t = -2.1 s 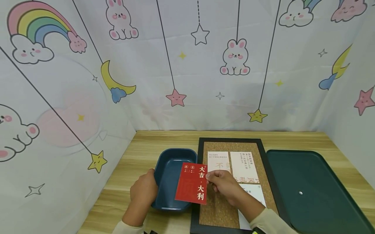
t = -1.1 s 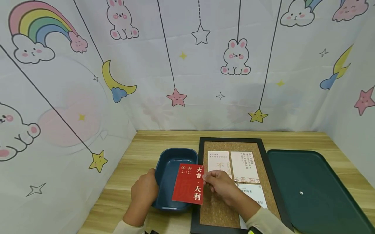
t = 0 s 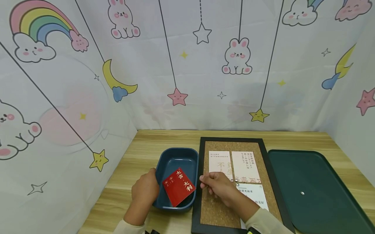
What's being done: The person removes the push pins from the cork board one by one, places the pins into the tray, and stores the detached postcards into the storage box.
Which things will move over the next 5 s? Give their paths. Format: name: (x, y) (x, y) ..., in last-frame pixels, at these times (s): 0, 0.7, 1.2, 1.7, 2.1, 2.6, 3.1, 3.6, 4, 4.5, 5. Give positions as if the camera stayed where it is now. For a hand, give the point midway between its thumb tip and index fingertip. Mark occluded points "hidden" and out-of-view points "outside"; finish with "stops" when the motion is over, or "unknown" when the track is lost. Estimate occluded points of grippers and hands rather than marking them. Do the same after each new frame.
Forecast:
left hand: (153, 175) (153, 175) (152, 174) (152, 174) (152, 174) (152, 175) (153, 174) (154, 174) (153, 175) (157, 172) (176, 171)
right hand: (197, 178) (197, 178) (199, 178) (200, 178) (201, 177) (202, 177) (202, 178) (204, 177) (209, 176) (214, 174) (219, 173)

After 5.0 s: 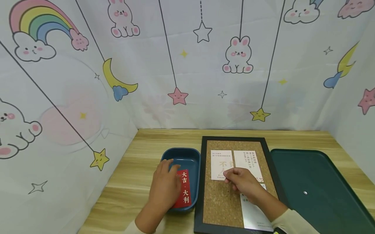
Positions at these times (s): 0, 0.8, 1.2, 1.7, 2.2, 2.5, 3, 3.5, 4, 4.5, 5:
left hand: (177, 170) (208, 190) (220, 204) (228, 213) (234, 222) (237, 223) (240, 231) stops
right hand: (219, 173) (227, 173) (230, 174) (234, 176) (235, 180) (236, 182) stops

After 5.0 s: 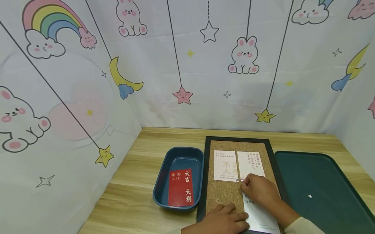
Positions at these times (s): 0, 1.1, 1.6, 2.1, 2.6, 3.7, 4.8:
small silver push pin: (242, 184) (242, 183) (247, 183) (252, 183) (256, 183) (264, 183) (270, 184)
right hand: (241, 184) (242, 182) (245, 182) (249, 183) (253, 183) (261, 185) (265, 184)

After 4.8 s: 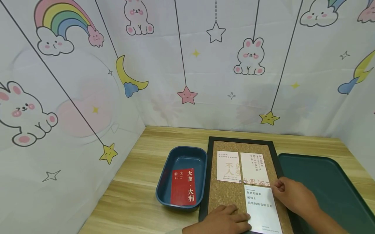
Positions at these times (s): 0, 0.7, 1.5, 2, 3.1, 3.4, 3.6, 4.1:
small silver push pin: (273, 186) (279, 186) (282, 186) (285, 186) (294, 189) (294, 189) (294, 189) hidden
right hand: (268, 186) (273, 187) (277, 186) (279, 186) (288, 190) (288, 190) (287, 191) (282, 192)

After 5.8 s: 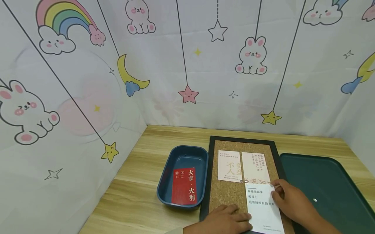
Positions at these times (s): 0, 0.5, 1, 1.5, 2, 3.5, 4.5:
white postcard with dark green text: (264, 207) (264, 207) (262, 205) (263, 202) (264, 202) (264, 201) (258, 197)
left hand: (246, 233) (245, 233) (242, 224) (224, 195) (195, 172) (163, 167) (161, 166)

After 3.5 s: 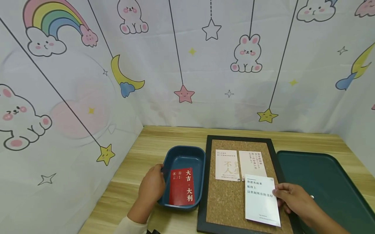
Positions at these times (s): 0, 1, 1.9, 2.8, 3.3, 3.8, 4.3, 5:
white postcard with dark green text: (261, 200) (256, 196) (247, 194) (238, 191) (235, 190) (231, 189) (227, 188) (223, 186)
right hand: (269, 189) (262, 186) (254, 183) (246, 181) (242, 179) (238, 178) (235, 177) (232, 175)

